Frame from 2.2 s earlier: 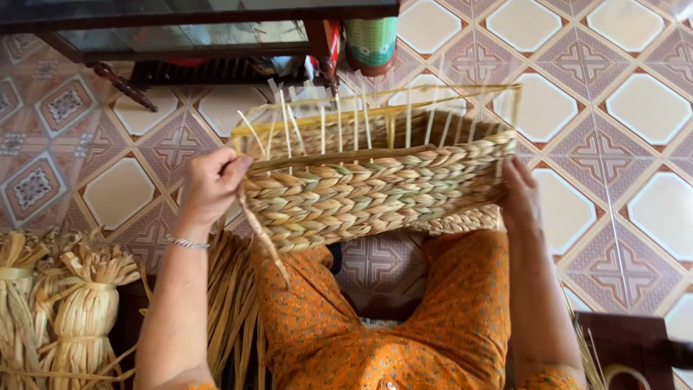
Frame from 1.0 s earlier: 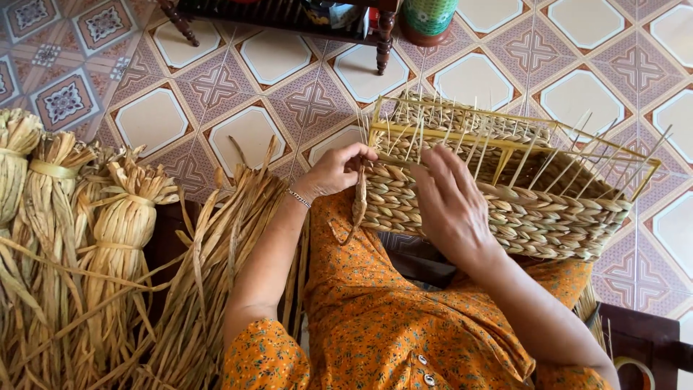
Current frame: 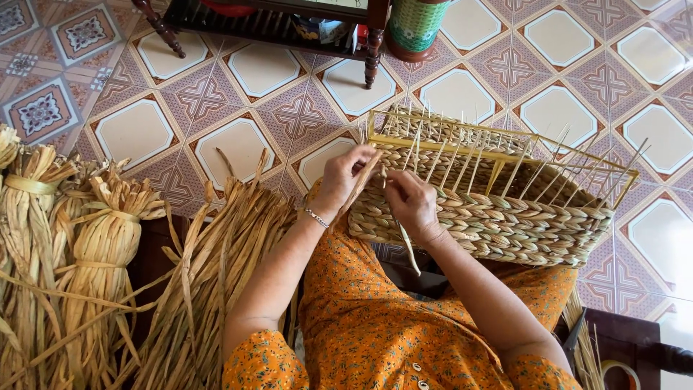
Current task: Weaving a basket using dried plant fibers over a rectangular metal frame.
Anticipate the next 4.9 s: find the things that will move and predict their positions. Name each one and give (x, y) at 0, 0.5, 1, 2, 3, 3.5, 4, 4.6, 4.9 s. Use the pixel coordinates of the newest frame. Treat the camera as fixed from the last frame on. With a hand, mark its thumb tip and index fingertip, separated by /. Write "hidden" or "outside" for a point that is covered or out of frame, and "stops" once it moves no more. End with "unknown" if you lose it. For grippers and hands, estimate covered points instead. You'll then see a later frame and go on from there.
woven basket with yellow metal frame: (487, 197) (489, 195) (492, 197) (473, 202) (482, 192) (489, 194) stops
long dried fiber strand: hidden hidden hidden hidden (341, 177) (467, 184) (575, 242) (550, 216) (552, 207)
left hand: (375, 160)/(376, 156) (385, 175)/(380, 173) (384, 187)/(377, 181) (303, 174)/(301, 174) (336, 189)/(341, 189) (391, 189)/(394, 181) (384, 169)/(383, 159) (373, 180)/(372, 177) (381, 167)/(379, 160)
right hand: (386, 183)/(385, 177) (397, 177)/(391, 167) (391, 176)/(395, 170) (415, 178)/(416, 179) (438, 196)/(430, 182) (517, 158)/(499, 164) (624, 170)/(617, 160) (387, 174)/(401, 176) (389, 182)/(402, 182)

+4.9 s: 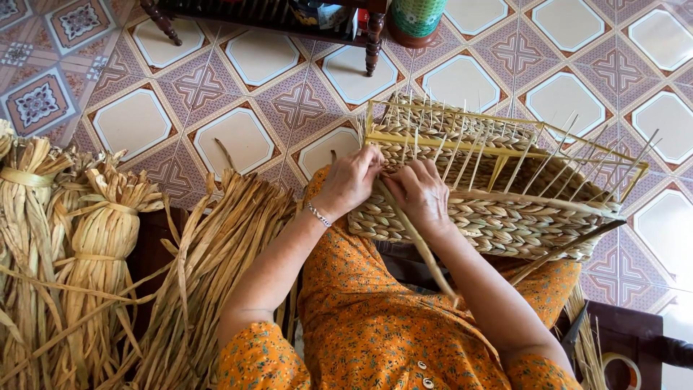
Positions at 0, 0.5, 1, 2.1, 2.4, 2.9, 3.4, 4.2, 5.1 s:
long dried fiber strand: (552, 206) (551, 204) (550, 215) (534, 246) (546, 229) (555, 206) (553, 204) (550, 209) (553, 227)
left hand: (379, 164)/(377, 157) (381, 178)/(393, 158) (391, 169)/(390, 165) (401, 157)/(393, 156) (391, 148)/(398, 137) (390, 188)/(410, 176) (413, 191)/(412, 177) (401, 175)/(395, 182) (410, 182)/(424, 175)
right hand: (387, 179)/(400, 179) (406, 174)/(411, 158) (402, 185)/(398, 180) (426, 197)/(439, 206) (440, 209)/(453, 199) (453, 182)/(462, 180) (460, 174)/(463, 181) (422, 182)/(450, 190) (438, 207)/(443, 197)

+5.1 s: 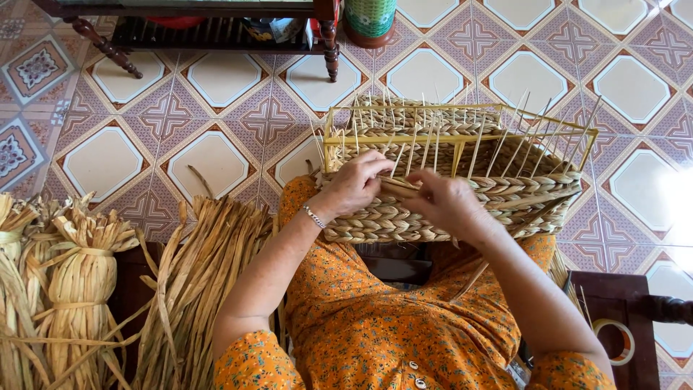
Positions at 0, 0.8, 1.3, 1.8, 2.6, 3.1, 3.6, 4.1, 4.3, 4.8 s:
long dried fiber strand: (520, 202) (520, 220) (521, 234) (518, 220) (503, 166) (520, 195) (527, 201) (529, 207) (531, 222) (533, 240)
left hand: (380, 180)/(392, 170) (385, 184)/(381, 186) (392, 169)/(386, 161) (387, 169)/(397, 161) (405, 183)/(400, 177) (396, 181)/(396, 175) (404, 164)/(408, 142) (405, 190)/(424, 170) (417, 210)/(417, 194) (413, 192)/(415, 185)
right hand: (409, 199)/(412, 189) (402, 176)/(422, 172) (418, 194)/(436, 197) (562, 237)/(573, 226) (531, 145)/(538, 139) (408, 171)/(433, 173) (435, 181)/(445, 184) (440, 183)/(437, 181) (434, 186)/(431, 179) (426, 180)/(434, 174)

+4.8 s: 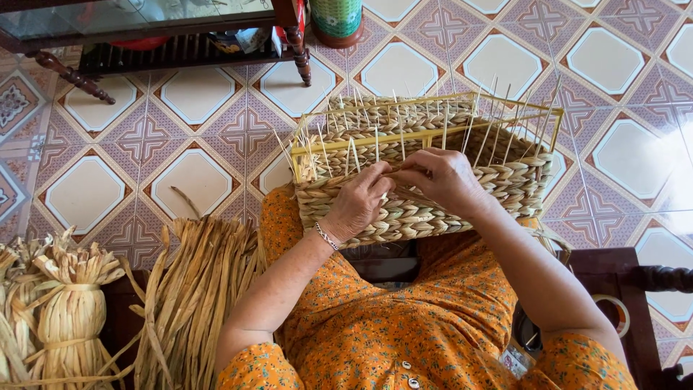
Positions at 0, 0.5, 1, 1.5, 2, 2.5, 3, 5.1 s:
woven basket with yellow metal frame: (424, 173) (419, 176) (428, 187) (411, 167) (409, 161) (408, 189) (409, 176) (413, 174)
long dried fiber strand: (509, 222) (508, 222) (496, 230) (489, 229) (482, 227) (474, 225) (491, 216) (477, 213)
long dried fiber strand with thin dark tip: hidden hidden hidden hidden (153, 287) (293, 240) (355, 240) (383, 175)
left hand: (389, 189)/(389, 181) (392, 167)/(382, 165) (405, 156)/(400, 137) (204, 208)/(211, 214) (160, 250)/(167, 256) (302, 229)/(307, 228) (362, 246)/(361, 249) (379, 174)/(376, 166)
right hand: (398, 176)/(405, 168) (405, 177)/(417, 175) (408, 176)/(414, 175) (421, 163)/(427, 167) (418, 162)/(425, 167) (389, 189)/(394, 182) (419, 189)/(422, 190) unknown

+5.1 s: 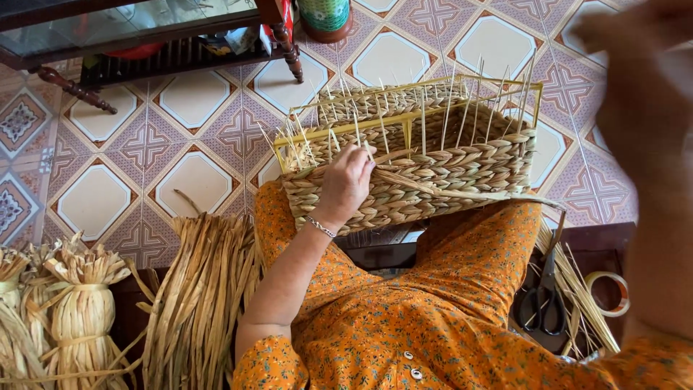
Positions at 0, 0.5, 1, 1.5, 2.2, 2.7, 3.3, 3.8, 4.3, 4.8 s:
long dried fiber strand: (476, 195) (485, 193) (487, 199) (495, 199) (495, 177) (495, 144) (508, 165) (524, 167) (540, 169) (523, 227)
long dried fiber strand with thin dark tip: (379, 163) (490, 164) (487, 163) (489, 170) (436, 169) (438, 190) (440, 184) (461, 161) (495, 108) (484, 93)
left hand: (374, 162)/(371, 154) (369, 174)/(362, 179) (372, 178)/(364, 182) (372, 146)/(370, 129) (383, 176)/(394, 162) (386, 164)/(383, 161) (387, 146)/(381, 116) (391, 172)/(404, 159) (394, 153)/(390, 143) (391, 144)/(382, 143)

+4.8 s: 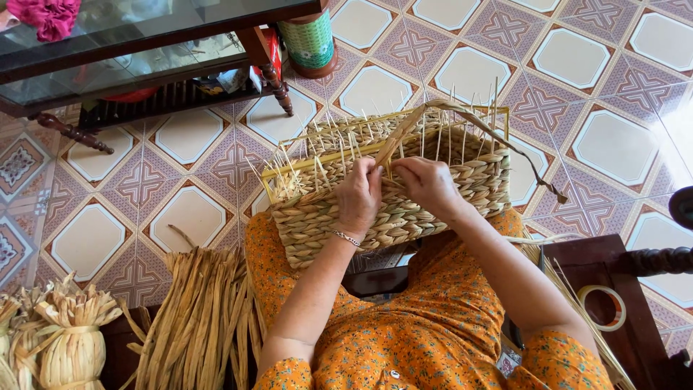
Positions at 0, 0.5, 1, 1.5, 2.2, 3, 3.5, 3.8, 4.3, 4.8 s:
woven basket with yellow metal frame: (390, 186) (385, 186) (386, 182) (390, 183) (377, 183) (363, 187) (369, 190) (375, 202) (395, 204) (390, 201)
long dried fiber strand: (514, 239) (519, 240) (509, 237) (507, 248) (504, 246) (474, 257) (448, 253) (471, 269) (516, 270) (517, 264)
long dried fiber strand with thin dark tip: (466, 113) (456, 135) (375, 254) (352, 171) (434, 164) (436, 212) (472, 215) (494, 228) (534, 204) (532, 197)
black scissors: (544, 293) (544, 293) (544, 293) (544, 293) (544, 293) (544, 293) (544, 293) (544, 293) (537, 300) (552, 310)
left hand: (381, 165)/(373, 164) (388, 176)/(383, 178) (378, 174)/(380, 168) (397, 168)/(385, 180) (388, 163)/(380, 171) (366, 166)/(361, 175) (386, 178)/(378, 169) (471, 225)/(477, 205) (491, 208)/(487, 206) (487, 206)/(484, 203)
right hand: (396, 172)/(396, 163) (392, 160)/(391, 163) (411, 158)/(404, 146) (429, 158)/(423, 150) (464, 168)/(450, 165) (479, 215)/(469, 221) (565, 227)/(548, 226) (599, 244)/(579, 244) (525, 322)/(538, 316) (542, 308)/(544, 304)

